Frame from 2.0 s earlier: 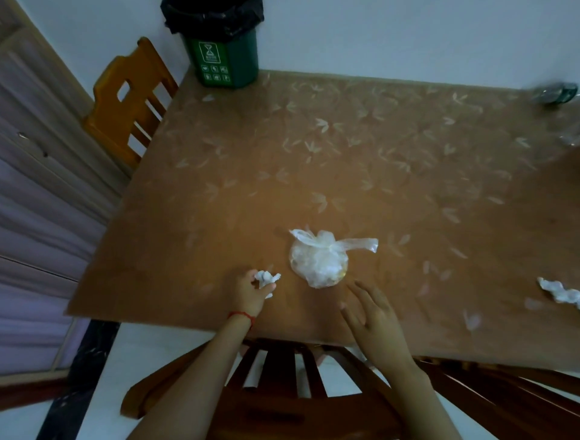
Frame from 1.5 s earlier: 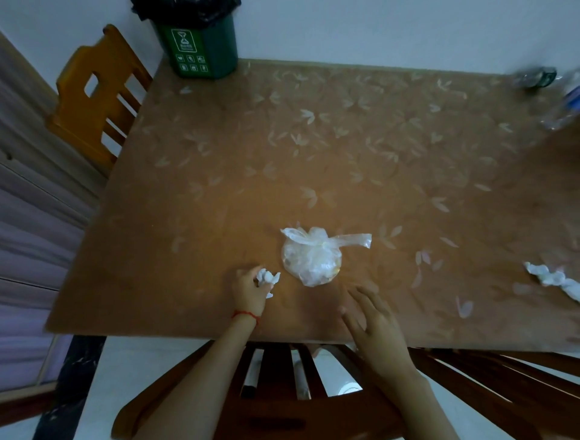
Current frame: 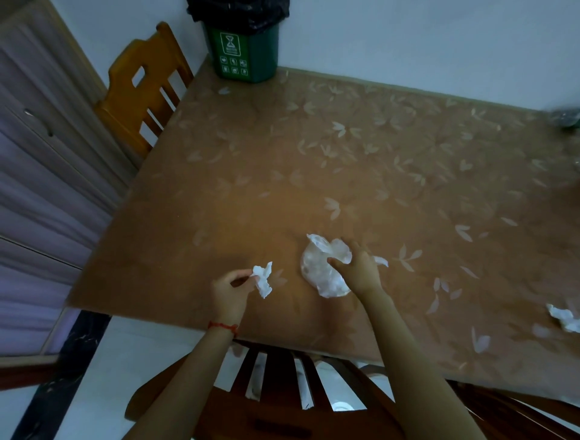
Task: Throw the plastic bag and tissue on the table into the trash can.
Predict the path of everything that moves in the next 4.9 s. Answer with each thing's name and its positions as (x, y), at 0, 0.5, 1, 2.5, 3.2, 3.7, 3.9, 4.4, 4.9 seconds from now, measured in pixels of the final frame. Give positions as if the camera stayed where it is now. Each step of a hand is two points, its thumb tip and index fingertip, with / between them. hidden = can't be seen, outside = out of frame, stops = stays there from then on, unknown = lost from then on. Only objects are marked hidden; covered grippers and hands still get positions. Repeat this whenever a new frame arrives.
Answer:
knotted white plastic bag: (324, 268) (321, 269) (302, 265) outside outside outside outside (0, 187) (47, 97)
small twisted white tissue: (262, 279) (251, 285) (238, 292) outside outside outside outside outside outside
right hand: (330, 259)/(338, 243) (331, 258)/(336, 263) (317, 256)/(321, 259) outside outside outside outside outside (43, 78)/(47, 85)

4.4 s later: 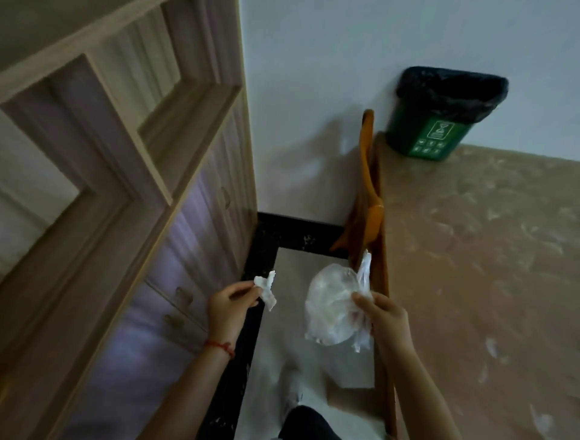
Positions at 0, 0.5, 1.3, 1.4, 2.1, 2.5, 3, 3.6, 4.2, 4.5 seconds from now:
knotted white plastic bag: (335, 305) (340, 195) (350, 110) (359, 104) (424, 104) (454, 75) (453, 75) hidden hidden hidden
small twisted white tissue: (266, 289) (288, 181) (319, 105) (328, 98) (402, 85) (410, 79) (414, 71) (445, 78) hidden hidden
left hand: (261, 289)/(263, 290) (282, 180)/(281, 176) (315, 103)/(315, 99) (324, 96)/(324, 91) (399, 84)/(401, 79) (408, 77)/(410, 74) (412, 69)/(415, 65) (447, 70)/(448, 72) (445, 72)/(452, 72) (444, 104)/(451, 109)
right hand: (354, 297)/(351, 300) (357, 187)/(354, 191) (366, 104)/(364, 105) (375, 100)/(372, 100) (441, 102)/(437, 103) (472, 71)/(468, 73) (473, 66)/(472, 72) (468, 79)/(475, 85) (461, 95)/(469, 101) (455, 126)/(475, 134)

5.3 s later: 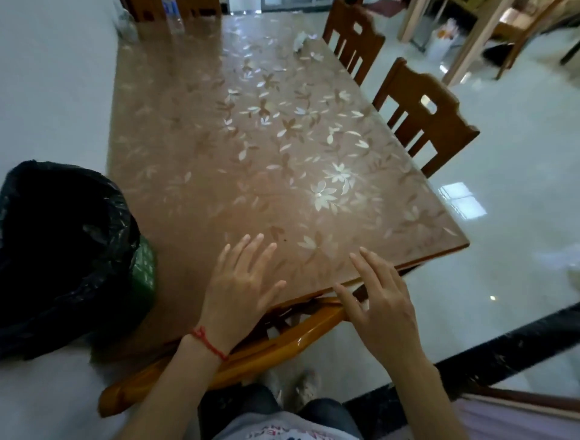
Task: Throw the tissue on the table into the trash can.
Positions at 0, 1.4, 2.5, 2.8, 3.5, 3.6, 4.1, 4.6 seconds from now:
left hand: (286, 271)/(270, 247) outside/(568, 336) outside outside outside outside/(576, 115) (571, 75)/(537, 88) (514, 53)/(490, 61)
right hand: (336, 284)/(350, 256) outside outside outside outside outside outside (543, 45)/(530, 46)

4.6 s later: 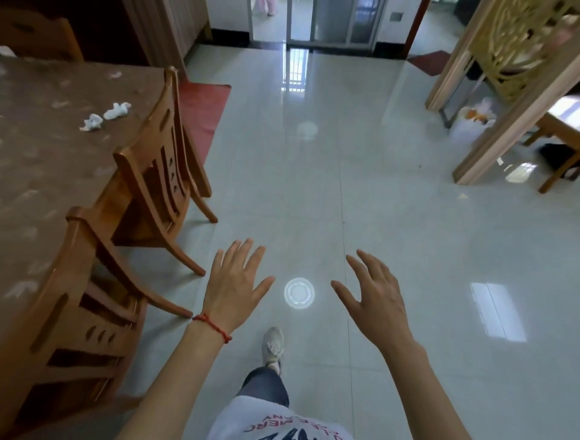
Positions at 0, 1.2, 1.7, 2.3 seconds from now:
left hand: (273, 273)/(256, 260) (259, 85)/(247, 87) (232, 43)/(224, 60) (185, 28)/(177, 49)
right hand: (335, 281)/(347, 259) (296, 72)/(303, 69) (262, 31)/(269, 36) (210, 17)/(208, 22)

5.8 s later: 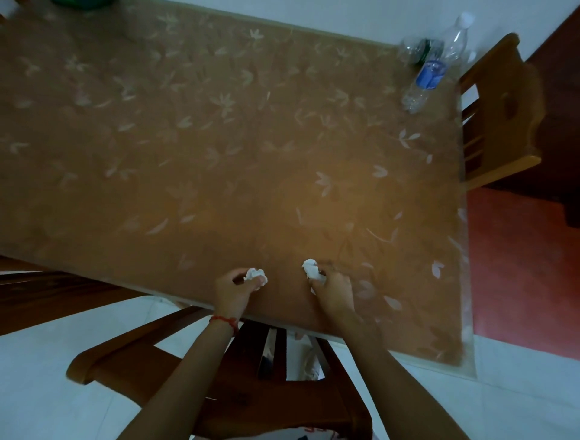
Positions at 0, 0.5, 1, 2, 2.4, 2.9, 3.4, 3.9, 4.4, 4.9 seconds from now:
balled-up white tissue: hidden (247, 276) (213, 307) outside outside outside outside outside outside outside
long crumpled white tissue: (312, 271) (308, 279) (305, 287) outside outside outside outside outside outside outside
right hand: (312, 278)/(314, 270) (304, 276)/(316, 286) (296, 279)/(296, 280) outside outside outside outside outside outside outside

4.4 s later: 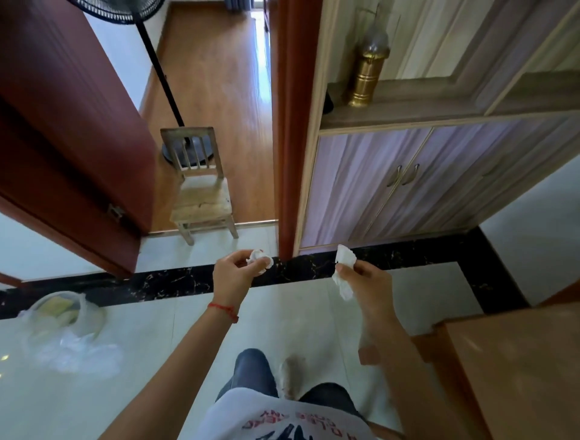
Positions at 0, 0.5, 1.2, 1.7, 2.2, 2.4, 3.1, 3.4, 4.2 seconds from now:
balled-up white tissue: (260, 260) (329, 189) (408, 188) (489, 177) outside outside outside outside outside
long crumpled white tissue: (344, 271) (384, 214) (434, 248) (519, 229) outside outside outside outside outside
left hand: (269, 258)/(264, 252) (335, 192)/(334, 184) (411, 195)/(416, 189) (491, 184)/(500, 176) outside outside outside outside outside
right hand: (338, 267)/(340, 274) (377, 214)/(380, 223) (436, 233)/(435, 237) (522, 215)/(524, 215) outside outside outside outside outside

